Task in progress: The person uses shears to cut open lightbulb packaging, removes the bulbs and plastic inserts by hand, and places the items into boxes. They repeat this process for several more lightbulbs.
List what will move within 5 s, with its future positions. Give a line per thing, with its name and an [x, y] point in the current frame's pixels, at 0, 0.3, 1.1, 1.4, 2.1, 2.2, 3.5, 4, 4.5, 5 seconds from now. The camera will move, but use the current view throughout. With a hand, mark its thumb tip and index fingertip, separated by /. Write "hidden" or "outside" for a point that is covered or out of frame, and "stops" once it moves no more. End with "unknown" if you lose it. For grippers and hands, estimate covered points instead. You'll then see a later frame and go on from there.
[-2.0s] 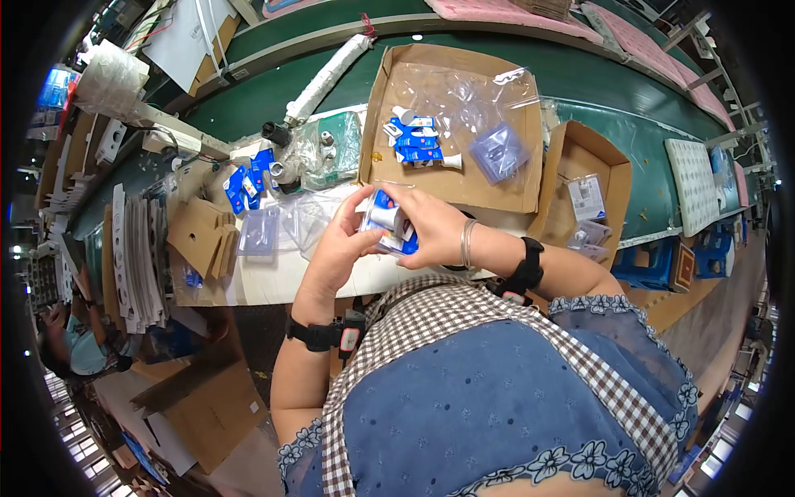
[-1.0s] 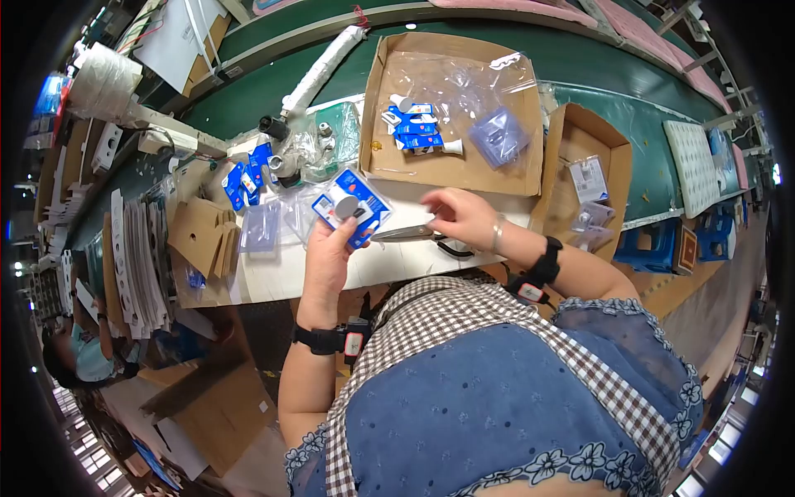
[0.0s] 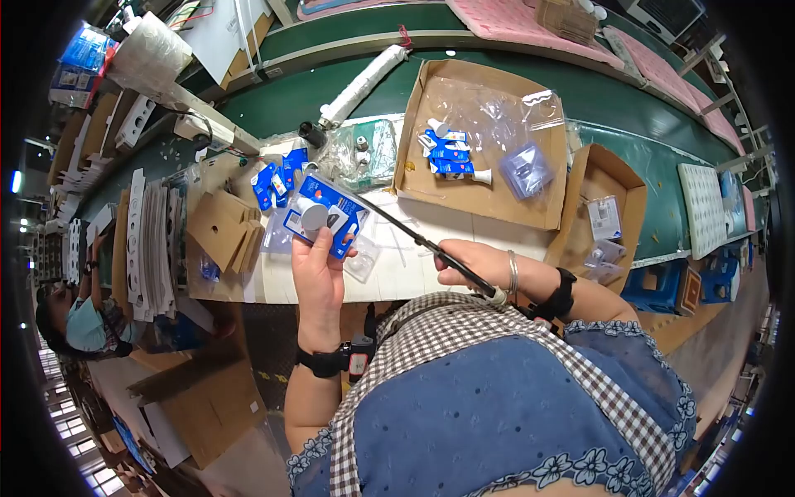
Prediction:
large black shears: [425, 242] [413, 246] [410, 248] [409, 242] [409, 240] [409, 240] [469, 255] stops
lightbulb blister pack: [325, 216] [321, 217] [322, 217] [339, 218] [355, 227] [356, 229] [422, 267] [440, 232] [441, 228] [459, 221]
blue and white backing card: [325, 216] [322, 217] [325, 218] [343, 221] [359, 232] [360, 234] [413, 271] [422, 233] [426, 228] [426, 217]
small white lightbulb: [316, 217] [314, 220] [315, 218] [334, 221] [351, 232] [352, 235] [427, 270] [444, 244] [446, 230] [461, 221]
left hand: [324, 228]/[320, 216] [320, 231]/[318, 218] [320, 228]/[319, 216] [336, 229]/[336, 215] [354, 238]/[356, 223] [355, 238]/[356, 225] [415, 223]/[417, 206] [432, 241]/[426, 205] [410, 226]/[417, 223] [431, 211]/[430, 206]
right hand: [435, 279]/[448, 271] [420, 282]/[435, 270] [409, 270]/[436, 283] [404, 261]/[426, 273] [401, 254]/[414, 269] [401, 256]/[414, 271] [441, 302]/[413, 225] [441, 269]/[437, 210] [448, 242]/[450, 188] [463, 236]/[476, 180]

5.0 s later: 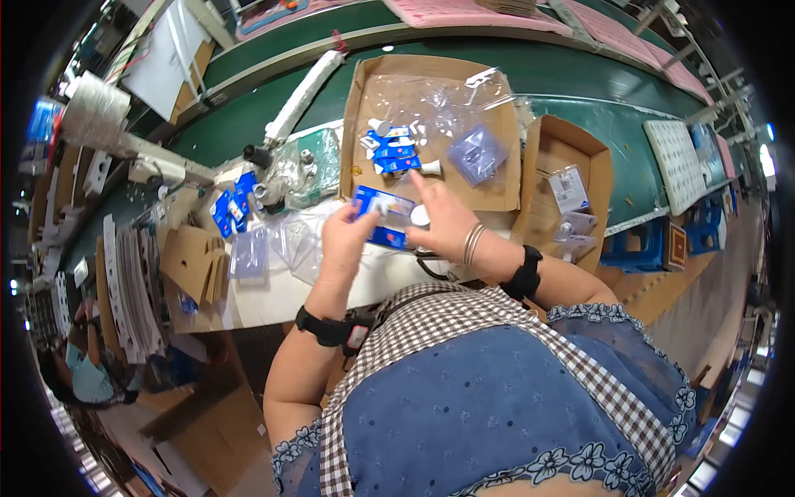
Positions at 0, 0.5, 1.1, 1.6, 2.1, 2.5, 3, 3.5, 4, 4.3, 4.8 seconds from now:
large black shears: [429, 260] [429, 260] [429, 260] [429, 260] [429, 260] [429, 260] [429, 260] [429, 260] [429, 260] [429, 260] [421, 243]
lightbulb blister pack: [405, 220] [435, 203] [413, 224] [425, 216] [472, 202] [414, 241] [262, 254] stops
blue and white backing card: [383, 219] [393, 122] stops
small white lightbulb: [419, 216] [447, 203] [425, 227] [430, 221] [393, 197] [459, 185] stops
lightbulb blister pack: [568, 189] [568, 189] [568, 189] [568, 189] [568, 189] [568, 189] [568, 189] [568, 189] [570, 166] [422, 222] [329, 232]
blue and white backing card: [568, 189] [568, 189] [568, 189] [568, 189] [568, 189] [568, 189] [568, 189] [568, 189] [570, 166] [422, 222] [329, 232]
small white lightbulb: hidden hidden hidden hidden hidden hidden hidden hidden hidden [415, 221] [323, 237]
left hand: [375, 215]/[374, 209] [439, 204]/[442, 191] [436, 238]/[433, 220] [442, 231]/[432, 214] [390, 193]/[393, 202] [404, 235]/[403, 220] [255, 265]/[251, 260] [268, 269]/[248, 263] [283, 268]/[278, 261] [372, 223]/[390, 219] [306, 247]/[311, 231]
right hand: [411, 235]/[417, 174] [449, 208]/[454, 162] [431, 236]/[424, 185] [450, 227]/[438, 182] [490, 200]/[478, 171] [425, 263]/[410, 211] [440, 238]/[431, 218] [578, 212]/[575, 208] [581, 182]/[583, 176] [456, 236]/[450, 232] [454, 252]/[445, 235]

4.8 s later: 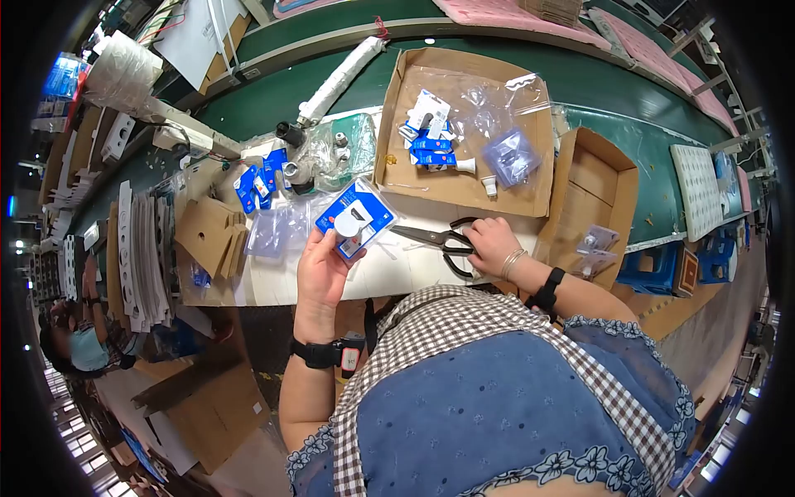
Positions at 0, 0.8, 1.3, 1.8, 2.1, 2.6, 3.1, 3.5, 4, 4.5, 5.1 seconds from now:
large black shears: [445, 240] [421, 245] [398, 248] [395, 248] [395, 245] [393, 244] [391, 247] [387, 243] [384, 240] [390, 233] [401, 188]
lightbulb blister pack: [354, 219] [312, 223] [306, 236] [301, 235] [303, 233] [300, 233] [298, 233] [309, 231] [308, 226] [333, 237] [357, 226]
blue and white backing card: [354, 219] [312, 223] [306, 236] [301, 235] [303, 233] [300, 233] [298, 233] [309, 231] [308, 226] [333, 237] [357, 226]
small white lightbulb: [348, 224] [302, 234] [297, 250] [293, 250] [295, 247] [291, 247] [288, 246] [299, 244] [296, 238] [319, 247] [351, 231]
left hand: [329, 231]/[335, 215] [283, 242]/[291, 228] [278, 258]/[284, 242] stops
right hand: [477, 252]/[470, 234] [428, 280]/[435, 267] [396, 282]/[416, 277] [391, 281]/[415, 275] [390, 279]/[416, 273] [389, 278]/[418, 274] [383, 273]/[418, 285] [373, 263]/[407, 275] [371, 257]/[395, 278] [370, 248]/[401, 271] [380, 230]/[391, 226]

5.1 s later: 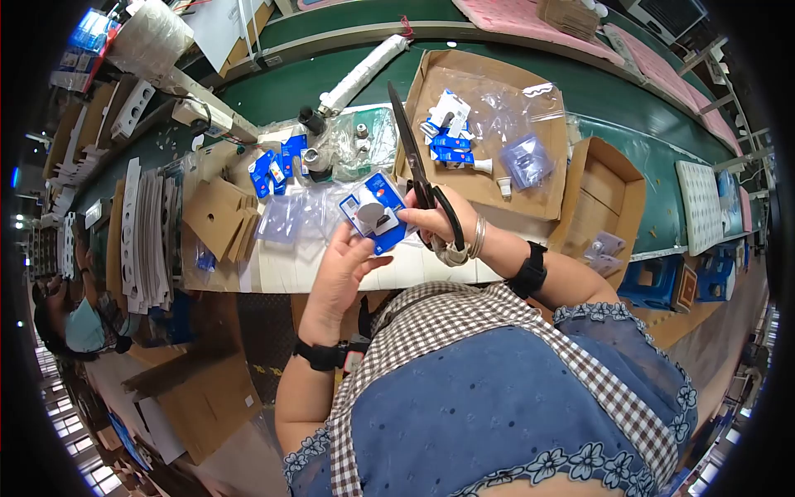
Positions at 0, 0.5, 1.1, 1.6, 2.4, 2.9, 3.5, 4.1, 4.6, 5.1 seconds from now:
large black shears: [420, 180] [421, 227] [414, 232] [411, 237] [405, 236] [399, 236] [400, 229] [420, 222] [461, 233] [488, 225]
lightbulb blister pack: [376, 212] [321, 197] [327, 200] [330, 202] [335, 207] [333, 208] [346, 210] [377, 237] [399, 241] [431, 224]
blue and white backing card: [376, 212] [321, 197] [327, 200] [330, 201] [335, 206] [334, 207] [346, 210] [377, 237] [396, 242] [421, 224]
small white lightbulb: [371, 216] [312, 202] [320, 205] [321, 209] [324, 212] [322, 212] [335, 212] [371, 233] [406, 230] [457, 233]
left hand: [362, 231]/[365, 209] [315, 214]/[319, 202] [322, 217]/[326, 203] [324, 217]/[329, 205] [327, 221]/[332, 211] [329, 223]/[336, 214] [338, 224]/[345, 215] [366, 245]/[375, 239] [379, 226]/[381, 216] [407, 206]/[412, 192]
right hand: [400, 216]/[410, 215] [415, 252]/[437, 255] [408, 258]/[431, 260] [404, 259]/[425, 266] [390, 250]/[417, 268] [390, 248]/[412, 271] [387, 238]/[410, 263] [408, 229]/[431, 256] [478, 256]/[484, 231] [440, 265]/[426, 191]

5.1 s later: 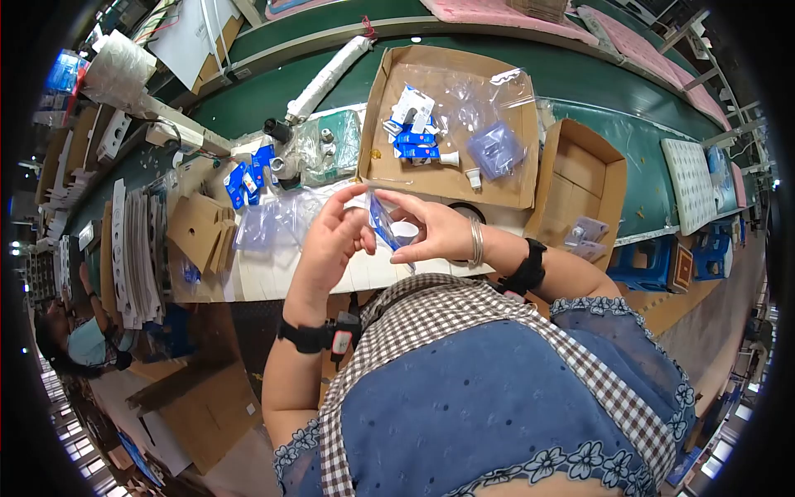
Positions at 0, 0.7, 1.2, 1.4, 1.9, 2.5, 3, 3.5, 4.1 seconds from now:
lightbulb blister pack: [388, 224] [395, 205] [414, 203] [445, 184] [509, 143] [522, 160] [415, 225] [283, 228] [266, 229]
blue and white backing card: [383, 224] [391, 203] [396, 196] [428, 185] [420, 135] [455, 167] stops
small white lightbulb: [404, 231] [413, 213] [418, 203] [468, 216] [468, 216] hidden hidden hidden hidden
left hand: [359, 207]/[367, 193] [337, 215]/[340, 210] [407, 202]/[400, 193] [438, 192]/[437, 186] [416, 127]/[416, 110] [474, 246]/[477, 244] [422, 211]/[421, 190] [291, 234]/[269, 224] [361, 193]/[363, 184]
right hand: [399, 265]/[382, 190] [398, 213]/[377, 180] [420, 210]/[422, 166] [447, 179]/[455, 147] [510, 120]/[521, 110] [539, 144]/[539, 124] [441, 232]/[438, 171] [454, 251]/[448, 233] [593, 220]/[592, 216]

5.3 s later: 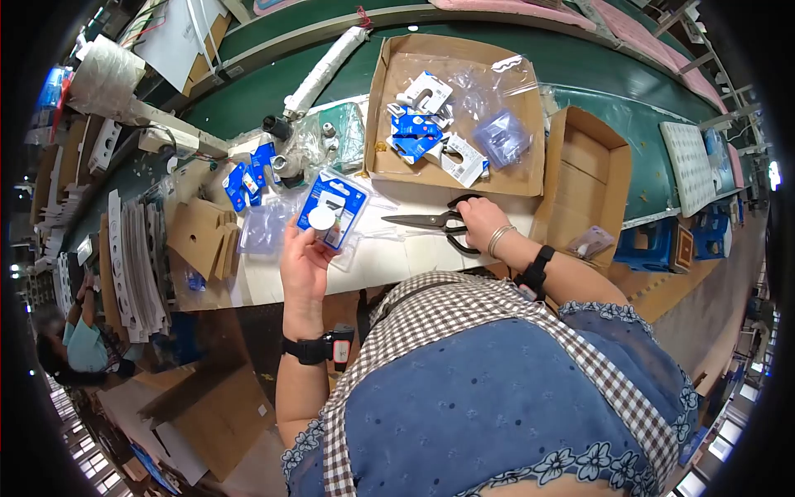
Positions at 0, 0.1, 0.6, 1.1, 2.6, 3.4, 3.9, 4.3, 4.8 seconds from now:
large black shears: [443, 221] [445, 224] [414, 227] [422, 225] [404, 239] [391, 241] [387, 241] [384, 239] [400, 224]
lightbulb blister pack: [330, 209] [324, 217] [300, 221] [333, 201] [320, 224] [329, 235] [322, 238] [333, 243] [355, 251]
left hand: [310, 231]/[308, 211] [302, 233]/[299, 212] [276, 238]/[268, 220] [308, 214]/[301, 194] [297, 239]/[292, 219] [302, 246]/[299, 226] [294, 249]/[293, 229] [306, 254]/[305, 233] [328, 254]/[329, 235]
right hand: [472, 225]/[466, 211] [470, 234]/[466, 218] [417, 255]/[434, 252] [425, 252]/[443, 249] [401, 254]/[428, 268] [383, 252]/[414, 270] [376, 254]/[405, 273] [371, 249]/[394, 269] [389, 231]/[415, 258]

